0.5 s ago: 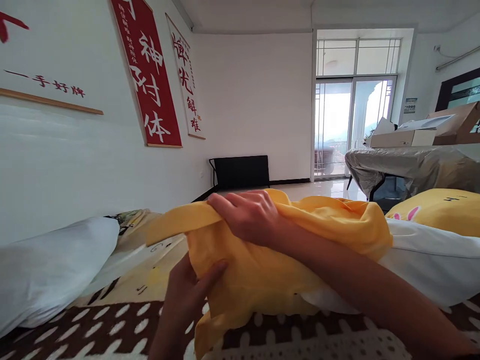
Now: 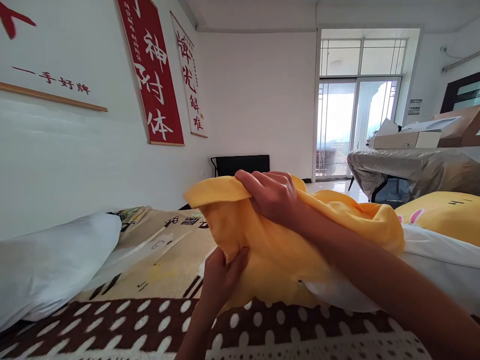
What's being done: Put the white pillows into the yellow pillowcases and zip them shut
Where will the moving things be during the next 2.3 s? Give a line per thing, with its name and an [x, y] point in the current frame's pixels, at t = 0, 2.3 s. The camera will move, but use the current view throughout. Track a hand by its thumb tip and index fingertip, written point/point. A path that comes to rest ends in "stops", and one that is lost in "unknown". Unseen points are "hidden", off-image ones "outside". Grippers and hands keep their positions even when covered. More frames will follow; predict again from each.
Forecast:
yellow pillowcase with carrot and rabbit print: [281, 245] [248, 274]
left hand: [244, 249]/[234, 264] [175, 258]/[161, 266]
right hand: [254, 182]/[240, 182] [230, 237]/[235, 234]

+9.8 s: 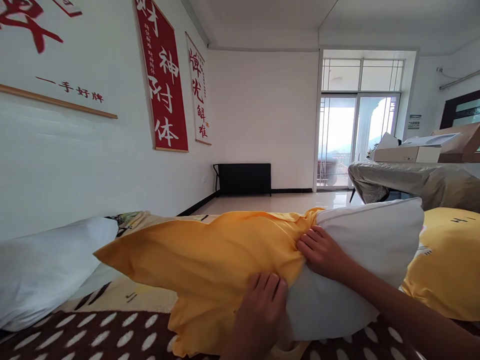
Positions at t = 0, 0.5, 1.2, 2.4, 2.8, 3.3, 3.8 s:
yellow pillowcase with carrot and rabbit print: [217, 268] [214, 270] [216, 269] [267, 193] [306, 235] [291, 244] [288, 242]
white pillow: [349, 275] [349, 273] [346, 274] [380, 217] [337, 303] [323, 328] [325, 322]
left hand: [276, 290]/[284, 291] [273, 288]/[281, 291] [276, 287]/[284, 285] [281, 293]/[281, 305] [281, 287]/[279, 298] [283, 293]/[282, 302] [286, 289]/[289, 264]
right hand: [304, 246]/[302, 252] [304, 247]/[302, 252] [315, 249]/[304, 228] [334, 166]/[333, 163] [298, 223]/[298, 215] [341, 267]/[318, 242] [322, 253]/[321, 259]

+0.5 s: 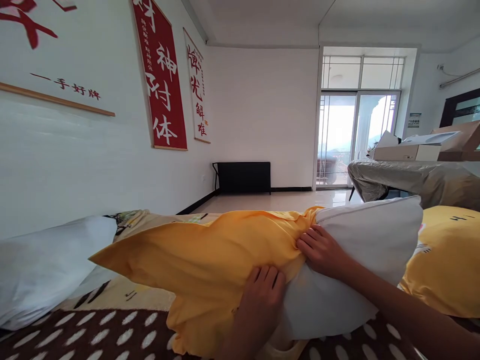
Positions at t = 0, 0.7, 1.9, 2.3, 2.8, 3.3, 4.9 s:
yellow pillowcase with carrot and rabbit print: [214, 268] [215, 267] [267, 192] [305, 234] [291, 242] [287, 241] [307, 246]
white pillow: [349, 272] [346, 272] [380, 214] [339, 298] [325, 323] [324, 318] [330, 315]
left hand: [272, 286]/[281, 289] [275, 285]/[284, 283] [281, 291]/[281, 303] [280, 285]/[279, 296] [283, 291]/[282, 300] [286, 287]/[288, 263] [273, 286]/[271, 296]
right hand: [303, 246]/[302, 251] [314, 247]/[304, 226] [334, 164]/[333, 161] [298, 221]/[298, 213] [340, 265]/[318, 241] [321, 251]/[320, 258] [372, 250]/[358, 241]

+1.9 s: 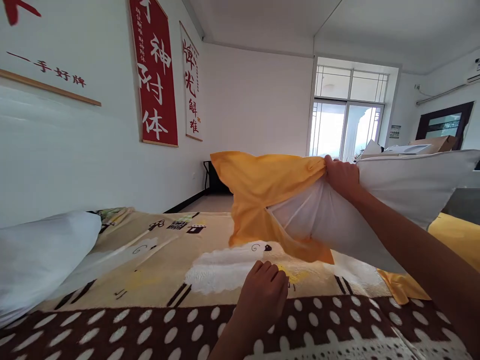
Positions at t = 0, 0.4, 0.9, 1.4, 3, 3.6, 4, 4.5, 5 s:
yellow pillowcase with carrot and rabbit print: [266, 190] [302, 229] [287, 238] [286, 235] [304, 239] [301, 252] [298, 253] [298, 263] [298, 263]
white pillow: [367, 210] [333, 282] [320, 305] [321, 298] [328, 292] stops
left hand: [282, 278]/[282, 289] [281, 274]/[279, 284] [281, 281]/[280, 289] [285, 277]/[288, 254] [276, 273]/[273, 282] unknown
right hand: [329, 167]/[328, 164] [295, 218]/[295, 211] [332, 258]/[312, 236] [317, 244]/[315, 250] [359, 243]/[348, 236] [364, 264]/[352, 263] [338, 247]/[335, 252] [338, 254]/[334, 253] [342, 240]/[336, 240]

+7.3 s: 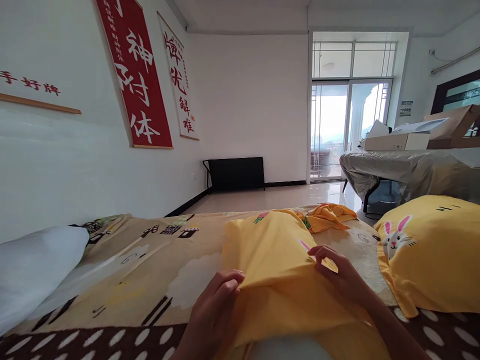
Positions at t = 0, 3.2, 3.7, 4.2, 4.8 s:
left hand: [231, 293]/[239, 293] [256, 302]/[255, 314] [255, 303]/[255, 316] [253, 303]/[255, 312] [256, 315]/[261, 312]

